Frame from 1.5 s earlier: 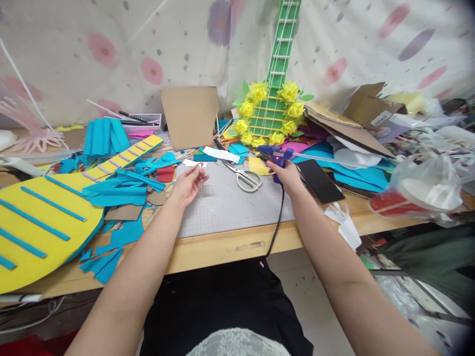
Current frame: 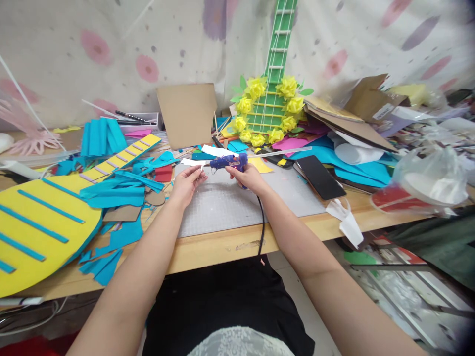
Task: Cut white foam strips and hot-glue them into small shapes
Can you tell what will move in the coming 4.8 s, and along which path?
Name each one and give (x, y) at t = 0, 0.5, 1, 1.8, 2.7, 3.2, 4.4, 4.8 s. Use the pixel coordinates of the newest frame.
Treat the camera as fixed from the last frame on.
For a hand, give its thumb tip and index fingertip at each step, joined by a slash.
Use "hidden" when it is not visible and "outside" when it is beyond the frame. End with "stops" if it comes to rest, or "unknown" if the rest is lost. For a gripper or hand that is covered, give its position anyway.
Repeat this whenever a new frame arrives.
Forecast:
blue hot glue gun: (233, 162) (234, 163) (235, 161) (273, 163) stops
left hand: (202, 170)/(202, 167) (203, 170)/(202, 167) (201, 170)/(201, 167) (199, 170)/(201, 165) (207, 173)/(207, 168) (208, 175)/(207, 168) (163, 161)/(161, 169) (188, 175)/(188, 174)
right hand: (226, 167)/(231, 177) (225, 167)/(232, 178) (228, 167)/(234, 176) (263, 167)/(272, 165) (207, 173)/(207, 169) (206, 164)/(214, 166) (211, 174)/(210, 174) (212, 174)/(210, 175)

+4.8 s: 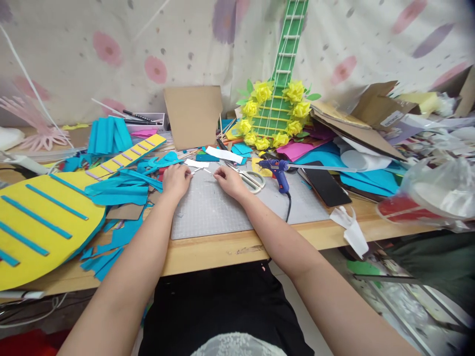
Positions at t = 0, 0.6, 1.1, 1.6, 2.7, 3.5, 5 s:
white-handled scissors: (249, 178) (249, 178) (249, 178) (249, 178) (249, 178) (242, 175) (226, 183)
left hand: (192, 176)/(191, 175) (189, 169)/(193, 168) (202, 170)/(200, 167) (203, 172)/(202, 169) (200, 170)/(200, 168) (198, 173)/(198, 171) (197, 173)/(194, 169)
right hand: (215, 175)/(214, 177) (217, 172)/(217, 173) (212, 173)/(213, 175) (209, 176)/(212, 178) (209, 175)/(211, 177) (241, 176)/(244, 174) (223, 189)/(232, 187)

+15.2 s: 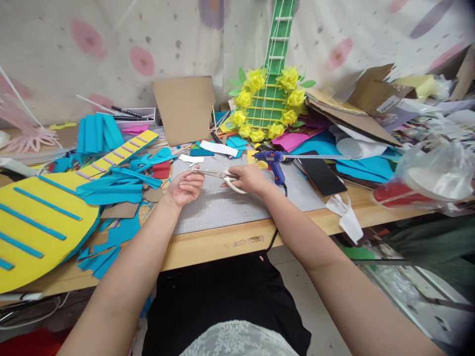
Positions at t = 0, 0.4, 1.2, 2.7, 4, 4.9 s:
white-handled scissors: (226, 176) (225, 176) (234, 154) (231, 163) (226, 172) (227, 172)
small white foam strip: (197, 170) (196, 169) (209, 171) (217, 174) (196, 167) (198, 167)
left hand: (198, 169)/(189, 174) (199, 169)/(192, 170) (213, 167)/(209, 172) (217, 170)/(215, 175) (198, 165)/(194, 167) (199, 166)/(195, 168)
right hand: (222, 184)/(232, 181) (221, 183)/(232, 182) (217, 170)/(224, 159) (219, 174)/(222, 167) (223, 178)/(232, 176) (224, 178)/(233, 176)

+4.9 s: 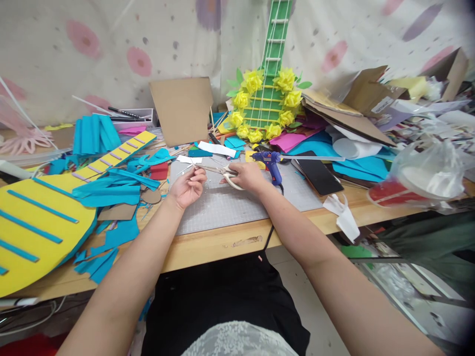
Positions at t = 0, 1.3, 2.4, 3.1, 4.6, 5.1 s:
white-handled scissors: (225, 173) (233, 156) (240, 156) (228, 162) (234, 161) (233, 161)
small white foam strip: (196, 168) (209, 173) (196, 170) (196, 171) (184, 177) (190, 173)
left hand: (197, 167)/(193, 169) (208, 172)/(209, 172) (196, 163)/(195, 173) (195, 159)/(201, 170) (186, 166)/(173, 164) (186, 177)/(189, 165)
right hand: (222, 178)/(231, 176) (214, 171)/(222, 163) (224, 168)/(230, 162) (215, 175)/(224, 169) (221, 170)/(228, 167) (223, 169)/(229, 168)

